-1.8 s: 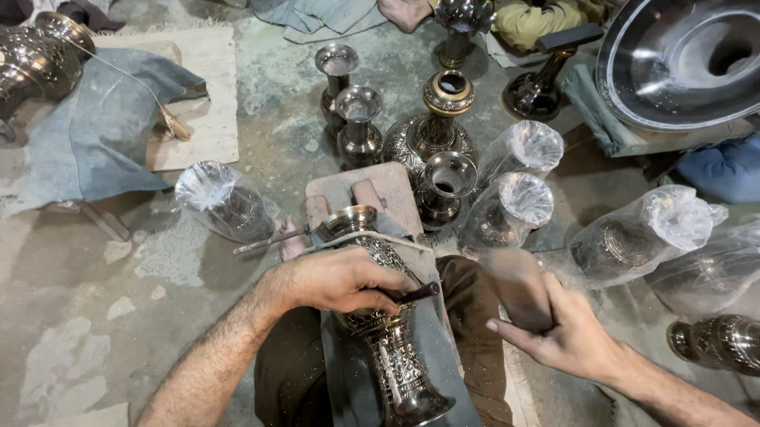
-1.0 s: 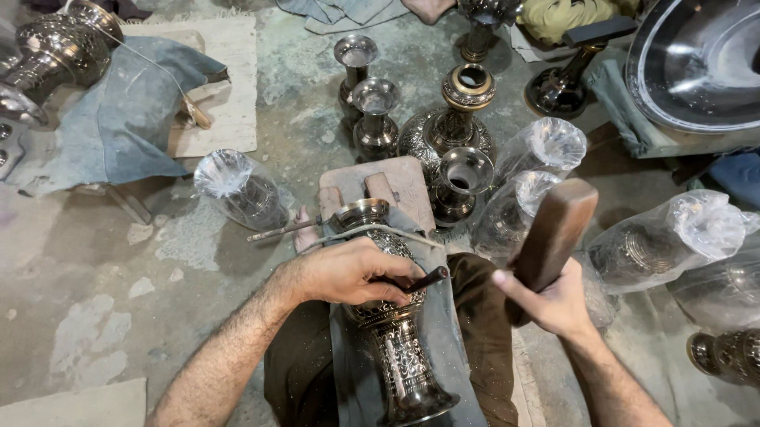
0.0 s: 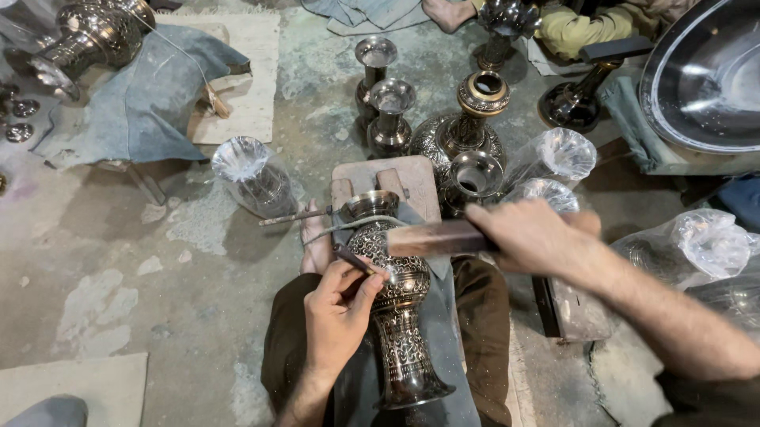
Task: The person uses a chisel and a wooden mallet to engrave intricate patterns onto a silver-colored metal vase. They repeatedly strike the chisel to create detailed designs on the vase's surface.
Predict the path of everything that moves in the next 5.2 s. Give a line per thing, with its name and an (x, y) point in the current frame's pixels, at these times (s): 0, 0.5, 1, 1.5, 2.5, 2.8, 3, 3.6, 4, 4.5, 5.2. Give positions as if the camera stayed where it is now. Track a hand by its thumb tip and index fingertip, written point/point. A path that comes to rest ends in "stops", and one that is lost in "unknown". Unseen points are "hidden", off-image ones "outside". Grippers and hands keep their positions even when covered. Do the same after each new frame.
wooden mallet: (489, 234) (402, 181) (402, 178) (416, 173) (382, 149) (425, 166) (424, 164) (399, 155) (437, 163) (400, 184) (377, 186)
small dark metal chisel: (360, 262) (358, 261) (358, 258) (359, 259) (358, 255) (359, 258) (360, 257) (358, 256) (359, 257) (351, 279) (353, 275)
right hand: (482, 241)/(482, 224) (421, 193)/(397, 173) (413, 208)/(402, 171) (420, 195)/(401, 174) (416, 179)/(401, 158) (413, 187)/(405, 163) (418, 176)/(402, 156) (416, 177)/(400, 153) (433, 179)/(412, 156) (408, 206)/(400, 178) (406, 190)/(388, 177)

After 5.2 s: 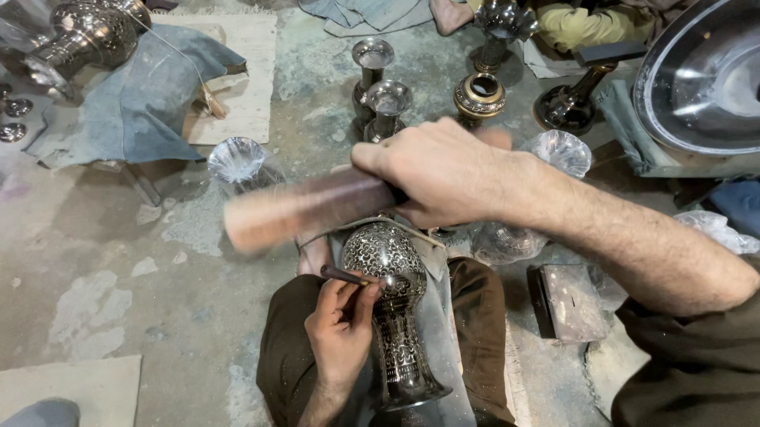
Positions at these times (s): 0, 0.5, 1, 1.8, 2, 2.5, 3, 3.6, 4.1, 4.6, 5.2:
wooden mallet: (374, 187) (400, 180) (414, 185) (432, 198) (434, 196) (469, 190) (468, 197) (370, 205) (335, 220) (353, 221) (401, 208)
small dark metal chisel: (349, 276) (352, 274) (356, 273) (368, 272) (367, 270) (374, 272) (371, 269) (341, 296) (344, 294) stops
left hand: (372, 288)/(361, 274) (373, 287)/(362, 270) (373, 284)/(368, 270) (374, 286)/(371, 271) (376, 287)/(373, 271) (376, 290)/(374, 275) (376, 289)/(377, 276) (365, 299)/(356, 287) stops
right hand: (403, 192)/(385, 179) (402, 190)/(400, 169) (418, 201)/(412, 176) (455, 203)/(446, 191) (460, 199)/(449, 193) (463, 199)/(453, 183) (479, 210)/(469, 187) (390, 223)/(375, 194) (362, 208)/(357, 200) (385, 206)/(365, 194) (379, 217)/(364, 199)

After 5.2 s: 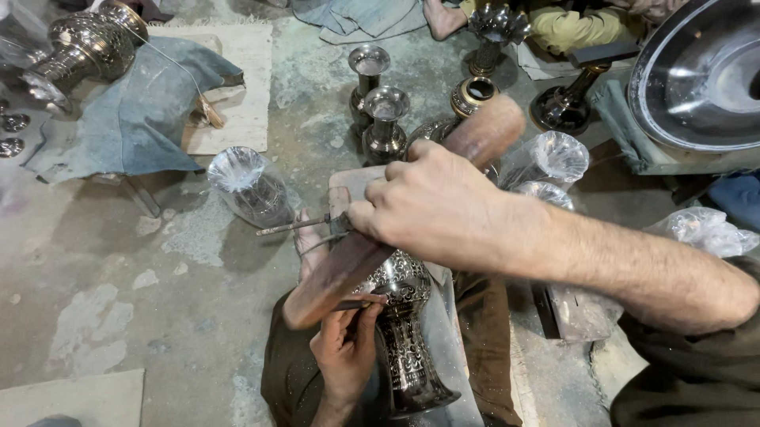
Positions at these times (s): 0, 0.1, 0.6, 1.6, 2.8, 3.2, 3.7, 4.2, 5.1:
wooden mallet: (404, 213) (362, 233) (414, 205) (433, 218) (478, 278) (487, 247) (522, 260) (542, 266) (547, 261)
small dark metal chisel: (353, 304) (351, 302) (355, 303) (360, 301) (371, 286) (388, 297) (402, 291) (413, 287) (411, 290)
left hand: (374, 307)/(361, 296) (373, 307)/(361, 292) (377, 308)/(366, 295) (376, 308)/(368, 292) (376, 303)/(380, 285) (381, 311)/(387, 293) (397, 307)/(404, 288) (402, 303)/(414, 282) (400, 306)/(412, 287)
right hand: (382, 223)/(367, 206) (387, 226)/(372, 210) (398, 223)/(390, 202) (411, 235)/(403, 210) (476, 297)/(466, 266) (486, 272)/(484, 245) (530, 275)/(517, 239) (547, 266)/(543, 240) (545, 277)/(539, 240)

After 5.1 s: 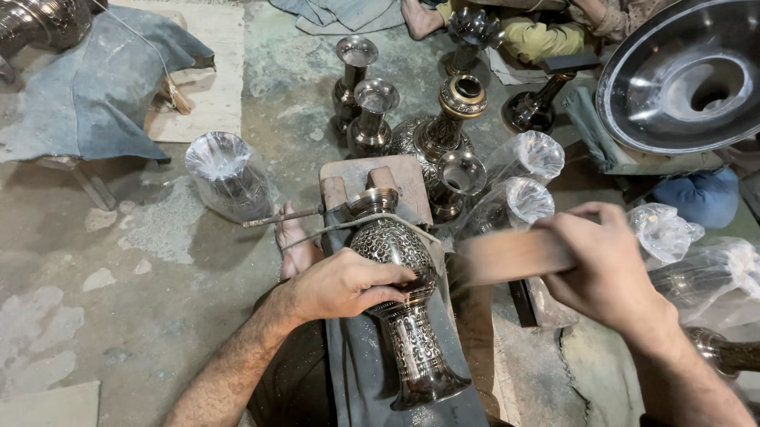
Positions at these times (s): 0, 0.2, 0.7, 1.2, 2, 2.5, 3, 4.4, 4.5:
wooden mallet: (544, 251) (541, 254) (534, 269) (550, 267) (541, 269) (539, 260) (536, 261) (515, 265) (513, 247)
right hand: (541, 267)/(537, 231) (540, 269)/(535, 232) (537, 265)/(537, 240) (529, 270)/(535, 243) (553, 273)/(547, 239) (542, 271)/(531, 238) (544, 269)/(539, 241) (523, 279)/(513, 251) (514, 273)/(514, 249)

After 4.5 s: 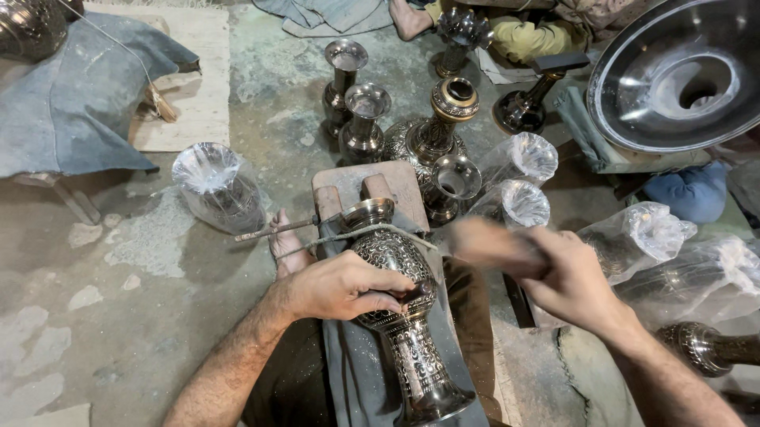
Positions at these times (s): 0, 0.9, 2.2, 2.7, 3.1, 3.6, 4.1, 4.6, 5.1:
wooden mallet: (513, 251) (458, 250) (506, 234) (513, 222) (496, 256) (495, 233) (411, 188) (358, 192) (412, 175)
small dark metal chisel: (407, 297) (383, 278) (395, 278) (396, 282) (396, 268) (393, 276) (345, 285) (338, 291) (354, 291)
left hand: (394, 313)/(411, 290) (385, 298)/(391, 285) (386, 303)/(399, 288) (383, 295)/(402, 275) (386, 295)/(401, 275) (381, 299)/(391, 282) (367, 295)/(359, 282) (362, 301)/(352, 289) (368, 300)/(359, 291)
right hand: (514, 279)/(514, 253) (476, 282)/(462, 216) (514, 254)/(494, 213) (510, 257)/(490, 219) (506, 266)/(492, 243) (510, 252)/(503, 223) (417, 209)/(410, 177) (382, 199)/(354, 176) (399, 204)/(396, 180)

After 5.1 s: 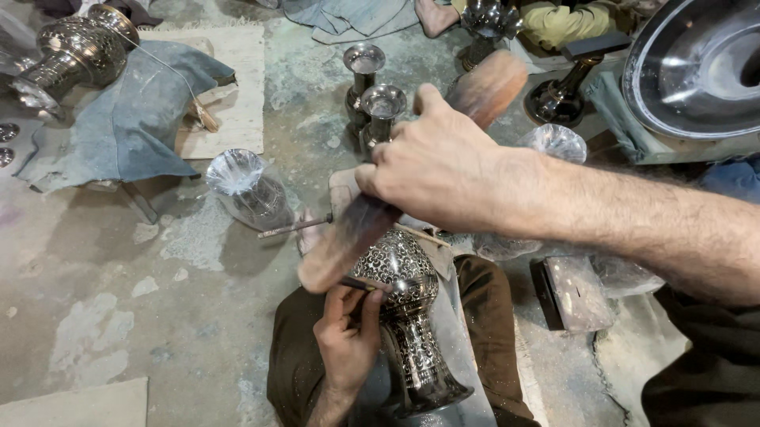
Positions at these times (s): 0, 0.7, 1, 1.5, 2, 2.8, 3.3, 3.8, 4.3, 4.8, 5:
wooden mallet: (413, 173) (386, 189) (393, 183) (418, 167) (465, 204) (435, 208) (416, 202) (446, 193) (461, 188) stops
small dark metal chisel: (363, 283) (359, 279) (359, 277) (360, 274) (367, 277) (371, 285) (368, 285) (375, 285) (379, 284) (380, 280) (373, 274)
left hand: (376, 292)/(369, 284) (378, 291)/(372, 278) (377, 289)/(372, 278) (378, 287)/(373, 275) (379, 296)/(376, 277) (381, 296)/(372, 286) (382, 298)/(376, 287) (385, 298)/(381, 282) (385, 300)/(381, 266) (384, 298)/(388, 270) (386, 297)/(388, 284)
right hand: (401, 201)/(398, 179) (405, 196)/(393, 173) (407, 193)/(394, 177) (406, 196)/(408, 170) (463, 214)/(446, 196) (456, 200)/(434, 190) (444, 211)/(432, 197) (454, 203)/(444, 184) (456, 190)/(450, 176) (474, 193)/(452, 182) (476, 195)/(456, 183)

